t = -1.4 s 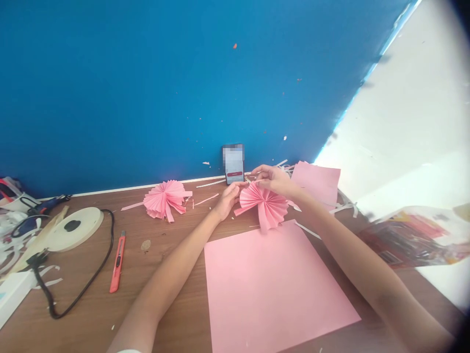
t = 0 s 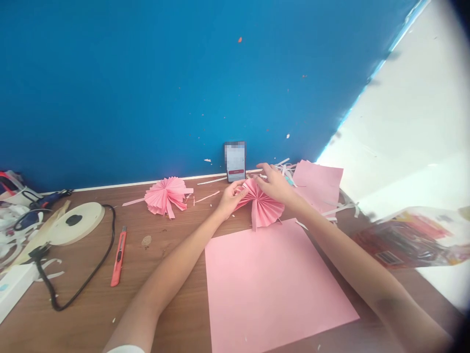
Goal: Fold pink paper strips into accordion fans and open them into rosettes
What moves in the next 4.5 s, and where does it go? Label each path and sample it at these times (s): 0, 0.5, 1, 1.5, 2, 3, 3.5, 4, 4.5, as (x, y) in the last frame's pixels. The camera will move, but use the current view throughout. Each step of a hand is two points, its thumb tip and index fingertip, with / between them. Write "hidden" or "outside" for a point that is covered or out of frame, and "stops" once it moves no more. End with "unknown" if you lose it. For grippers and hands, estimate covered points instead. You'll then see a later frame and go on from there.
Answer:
pink pleated paper rosette: (259, 202) (262, 205) (259, 197) (260, 191) (264, 205) (264, 199) (260, 204) (246, 178) (242, 175)
left hand: (248, 190)/(248, 182) (252, 193)/(249, 182) (248, 189)/(247, 183) (245, 188)/(245, 188) (250, 194)/(251, 195) (249, 190)/(248, 193) (249, 191)/(249, 192) (232, 181)/(231, 182) (238, 183)/(230, 179)
right hand: (257, 176)/(254, 169) (258, 187)/(249, 183) (267, 177)/(260, 168) (270, 171)/(267, 161) (262, 182)/(249, 175) (261, 178)/(255, 176) (252, 183)/(247, 180) (271, 163)/(273, 159) (250, 180)/(253, 171)

